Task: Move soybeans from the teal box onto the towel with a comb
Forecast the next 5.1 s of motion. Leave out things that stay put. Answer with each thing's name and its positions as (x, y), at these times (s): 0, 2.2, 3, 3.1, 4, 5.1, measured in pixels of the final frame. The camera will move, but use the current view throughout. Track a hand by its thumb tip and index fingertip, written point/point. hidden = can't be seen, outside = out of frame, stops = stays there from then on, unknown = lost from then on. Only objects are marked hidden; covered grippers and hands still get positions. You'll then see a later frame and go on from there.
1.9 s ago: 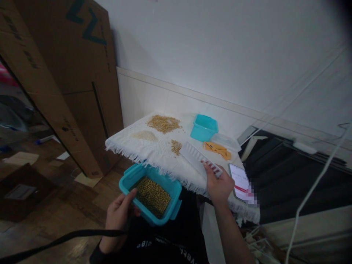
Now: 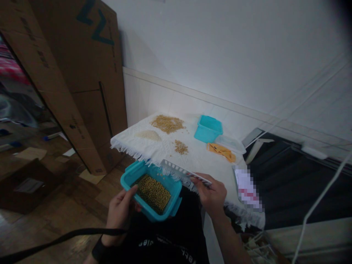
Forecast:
white wide-tooth comb: (186, 174) (189, 149) (191, 152) (192, 155) (190, 167) (179, 168)
right hand: (194, 175)/(192, 173) (193, 150)/(194, 151) (195, 155)/(196, 156) (197, 157)/(199, 159) (193, 172)/(194, 171) (185, 171)/(181, 169)

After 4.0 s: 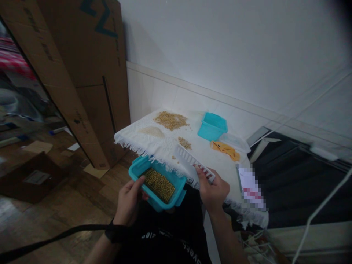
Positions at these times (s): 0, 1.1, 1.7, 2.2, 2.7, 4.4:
white wide-tooth comb: (194, 164) (183, 165) (208, 150) (208, 154) (204, 157) (201, 163)
right hand: (198, 169)/(198, 168) (189, 169)/(185, 166) (213, 152)/(214, 152) (213, 154)/(214, 155) (207, 162)/(208, 161) (206, 166)/(207, 167)

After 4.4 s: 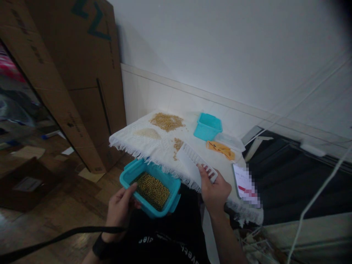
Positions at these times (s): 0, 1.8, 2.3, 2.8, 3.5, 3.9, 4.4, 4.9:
white wide-tooth comb: (196, 164) (188, 168) (197, 156) (196, 153) (193, 156) (186, 162) (200, 153) (197, 154)
right hand: (201, 167)/(202, 167) (196, 170)/(193, 168) (202, 157)/(203, 158) (201, 155)/(201, 156) (199, 160)/(199, 160) (192, 165)/(190, 164) (207, 155)/(207, 156) (203, 156)/(204, 157)

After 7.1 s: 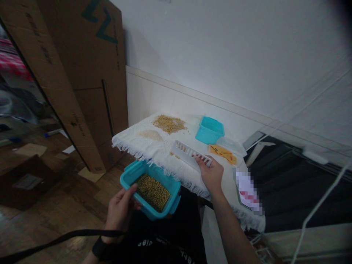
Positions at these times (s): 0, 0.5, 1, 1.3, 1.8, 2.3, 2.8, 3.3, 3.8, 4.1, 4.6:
white wide-tooth comb: (190, 155) (193, 158) (193, 160) (193, 162) (185, 163) (193, 152) (191, 153) (191, 157) (185, 155) (178, 165) (192, 146)
left hand: (140, 185)/(135, 198) (140, 185)/(135, 198) (140, 185)/(136, 197) (141, 184)/(136, 195) (137, 181)/(134, 191) (137, 181)/(135, 191) (137, 181)/(134, 192) (137, 182)/(134, 192) (136, 179)/(133, 189) stops
right hand: (196, 157)/(196, 157) (200, 161)/(200, 162) (199, 164)/(199, 164) (198, 167)/(198, 167) (191, 168)/(189, 167) (199, 154)/(199, 155) (197, 156)/(197, 157) (196, 160)/(196, 160) (190, 158)/(190, 158) (186, 167)/(184, 165) (196, 148)/(196, 148)

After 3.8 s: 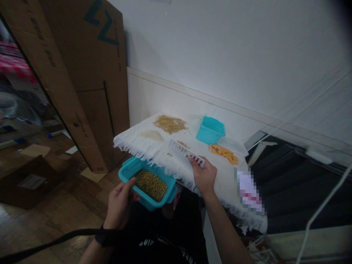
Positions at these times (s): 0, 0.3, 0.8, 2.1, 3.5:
white wide-tooth comb: (186, 155) (179, 165) (192, 146) (183, 145) (182, 150)
right hand: (191, 158)/(190, 158) (186, 167)/(184, 165) (197, 148)/(197, 148) (187, 145)/(188, 145) (186, 152)/(186, 151)

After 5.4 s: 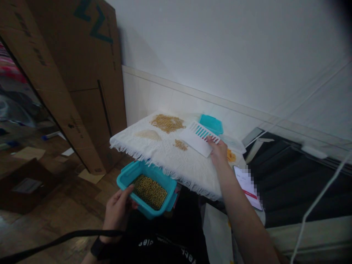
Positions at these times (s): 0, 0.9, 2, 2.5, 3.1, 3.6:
teal plastic box with soybeans: (147, 190) (157, 194) stops
white wide-tooth comb: (200, 139) (190, 135) (193, 139) (192, 139) (190, 140) (193, 139)
left hand: (136, 185)/(133, 196) (143, 188)/(140, 198) stops
right hand: (208, 137)/(208, 136) (194, 134)/(194, 136) (199, 136)/(198, 137) (198, 137)/(197, 138) (197, 137)/(195, 138) (201, 136)/(199, 136)

